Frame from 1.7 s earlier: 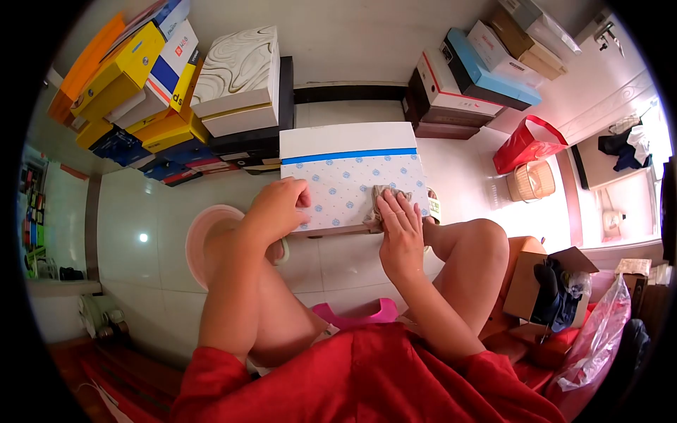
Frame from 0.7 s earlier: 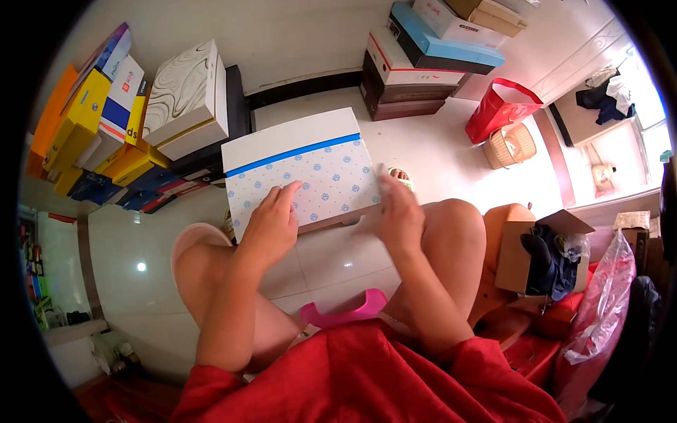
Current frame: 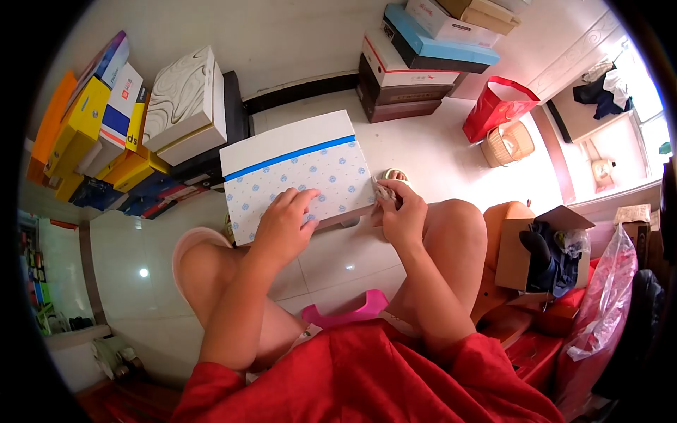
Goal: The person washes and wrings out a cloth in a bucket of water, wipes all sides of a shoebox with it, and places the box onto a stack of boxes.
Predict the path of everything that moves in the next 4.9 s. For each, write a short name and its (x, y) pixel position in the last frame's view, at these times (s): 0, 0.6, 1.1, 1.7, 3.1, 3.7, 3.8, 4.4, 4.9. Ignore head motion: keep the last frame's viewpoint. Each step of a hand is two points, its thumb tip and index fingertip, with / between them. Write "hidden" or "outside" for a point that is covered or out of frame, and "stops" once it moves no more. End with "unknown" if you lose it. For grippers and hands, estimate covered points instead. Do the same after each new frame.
gray-beige cloth: (384, 198) (361, 192) (349, 185) (342, 188) (345, 164) (377, 162) (374, 158) (335, 130) (310, 139)
left hand: (313, 222)/(317, 197) (307, 218)/(306, 188) (309, 224)/(302, 180) (308, 223)/(301, 177) (311, 224)/(295, 177) (311, 223)/(294, 179) (310, 224)/(295, 180) (305, 146)/(289, 118) (299, 138)/(298, 139)
right hand: (381, 196)/(383, 181) (369, 197)/(367, 178) (346, 198)/(346, 180) (331, 211)/(337, 179) (334, 179)/(334, 157) (379, 162)/(377, 145) (380, 156)/(374, 144) (339, 115)/(335, 109) (333, 128)/(341, 106)

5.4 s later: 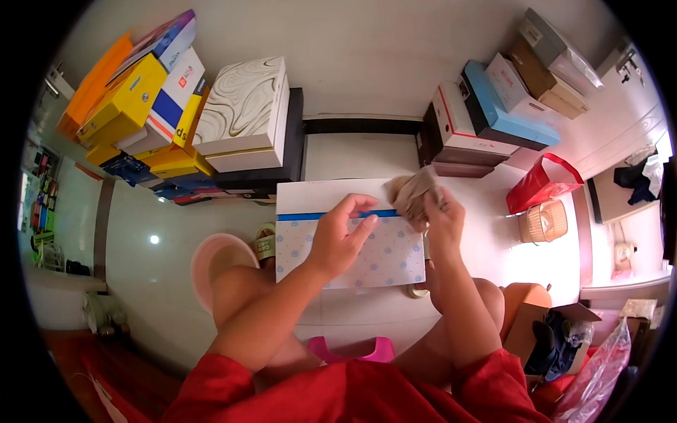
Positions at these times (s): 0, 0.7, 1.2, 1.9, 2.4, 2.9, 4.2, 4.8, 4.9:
white shoebox with blue stripe and dots: (349, 233) (352, 231) (357, 233) (358, 247) (410, 265) (351, 218) (327, 212) (330, 213) (333, 214)
gray-beige cloth: (416, 197) (422, 188) (435, 259) (357, 314) (349, 342) (334, 319) (318, 168) (312, 170) (310, 165)
left hand: (378, 219)/(378, 204) (381, 261)/(371, 204) (379, 218)/(370, 184) (413, 186)/(385, 185) (357, 179)/(362, 188) (296, 149)/(318, 155) (298, 193)/(305, 149) stops
right hand: (426, 192)/(421, 187) (421, 198)/(420, 183) (443, 244)/(437, 248) (368, 295)/(352, 285) (363, 312)/(359, 310) (331, 318)/(349, 287) (316, 209)/(307, 172) (301, 220)/(298, 177) (294, 210)/(296, 166)

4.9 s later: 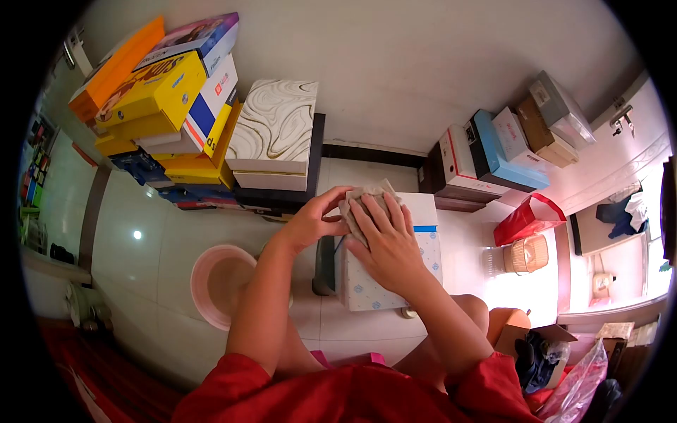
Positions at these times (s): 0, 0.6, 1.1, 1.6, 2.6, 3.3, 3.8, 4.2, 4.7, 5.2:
gray-beige cloth: (368, 206) (377, 215) (382, 216) (387, 200) (397, 203) (425, 205) (411, 203) (417, 201) (424, 210) (389, 211)
left hand: (350, 231)/(358, 189) (346, 230)/(359, 193) (352, 227)/(367, 195) (354, 201)/(356, 181) stops
right hand: (349, 242)/(355, 205) (349, 248)/(361, 214) (366, 246)/(369, 218) (371, 226)/(375, 199) (385, 229)/(387, 203) (413, 219)/(419, 198) (396, 221)/(399, 195) (402, 217)/(406, 193) (408, 226)/(420, 202) (376, 235)/(379, 208)

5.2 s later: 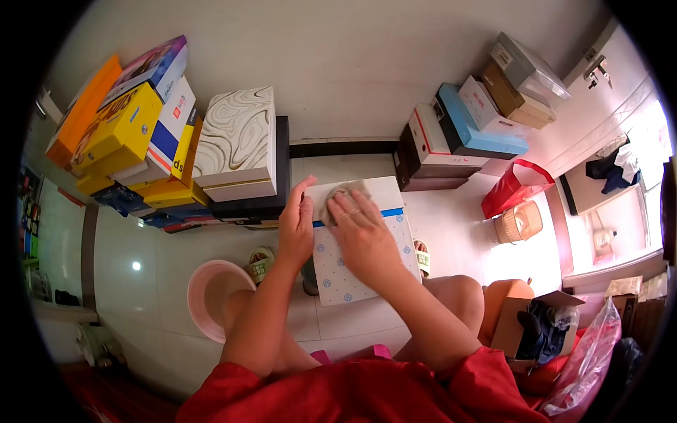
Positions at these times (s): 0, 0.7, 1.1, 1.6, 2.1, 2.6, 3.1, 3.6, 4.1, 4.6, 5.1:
gray-beige cloth: (346, 202) (387, 198) (319, 207) (339, 213) (336, 219) (329, 229) (329, 274) (329, 271) (334, 287) (357, 277) (357, 242)
left hand: (306, 197)/(312, 181) (308, 189)/(315, 173) (290, 183)/(314, 175) (300, 206)/(295, 204) (313, 228)/(307, 239) (314, 226)/(308, 240) (313, 225)/(307, 241) (314, 224)/(312, 246) (316, 254)/(302, 247) (317, 257)/(303, 232) (323, 275)/(309, 241)
right hand: (337, 228)/(335, 201) (371, 218)/(379, 193) (317, 235)/(310, 208) (335, 242)/(326, 218) (340, 248)/(325, 229) (343, 258)/(319, 237) (346, 303)/(319, 290) (339, 302)/(318, 282) (350, 315)/(327, 294) (354, 311)/(346, 286) (343, 274)/(343, 242)

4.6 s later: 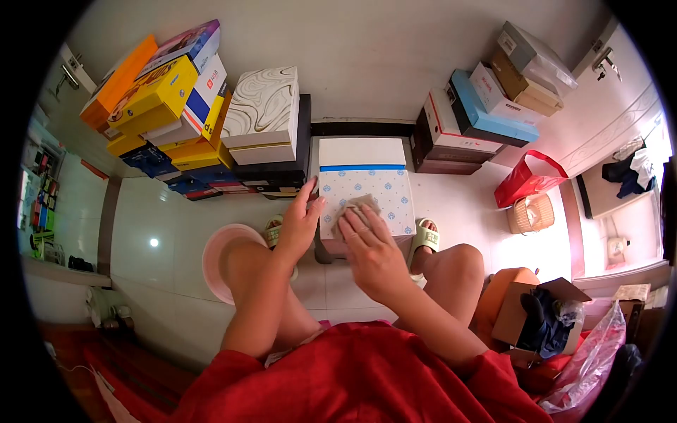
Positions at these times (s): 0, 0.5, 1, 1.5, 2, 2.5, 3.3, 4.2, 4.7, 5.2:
white shoebox with blue stripe and dots: (365, 191) (365, 190) (366, 190) (367, 190) (366, 190) (367, 190) (367, 191) (377, 190) (377, 191) (377, 203)
gray-beige cloth: (355, 215) (358, 185) (370, 181) (383, 178) (398, 212) (400, 190) (421, 250) (439, 239) (403, 265) (383, 267)
left hand: (323, 200)/(314, 181) (327, 214)/(316, 182) (325, 212)/(308, 177) (323, 212)/(312, 182) (337, 219)/(343, 186) (336, 216)/(342, 188) (339, 215)/(344, 190) (354, 217)/(362, 201) (400, 150)/(392, 131) (408, 160)/(386, 150)
right hand: (350, 248)/(345, 221) (344, 212)/(346, 184) (343, 213)/(355, 180) (354, 203)/(370, 173) (369, 241)/(390, 209) (387, 213)/(391, 188) (434, 270)/(418, 240) (458, 235)/(444, 223) (426, 246)/(402, 250) (406, 234)/(379, 237)

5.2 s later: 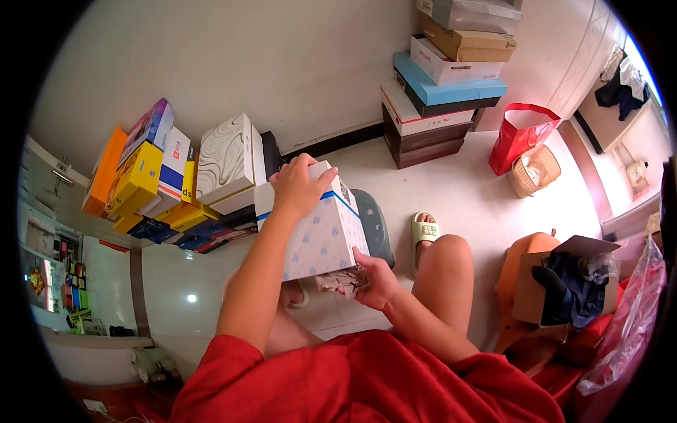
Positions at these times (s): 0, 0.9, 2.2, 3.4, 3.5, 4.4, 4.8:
white shoebox with blue stripe and dots: (312, 224) (333, 217) (319, 218) stops
gray-beige cloth: (342, 281) (341, 285) (332, 238) (329, 236) (317, 240) (309, 253) (299, 236)
left hand: (334, 172)/(315, 170) (273, 207)/(277, 207) (286, 239)/(284, 251) (288, 242)/(289, 252) (288, 242)/(290, 252) (289, 241)/(292, 251) (291, 252)/(292, 256)
right hand: (355, 245)/(334, 253) (339, 277)/(344, 272) (342, 252)/(325, 237) (331, 270)/(312, 242) (320, 275)/(298, 248) (324, 283)/(296, 267) (308, 262)/(288, 243)

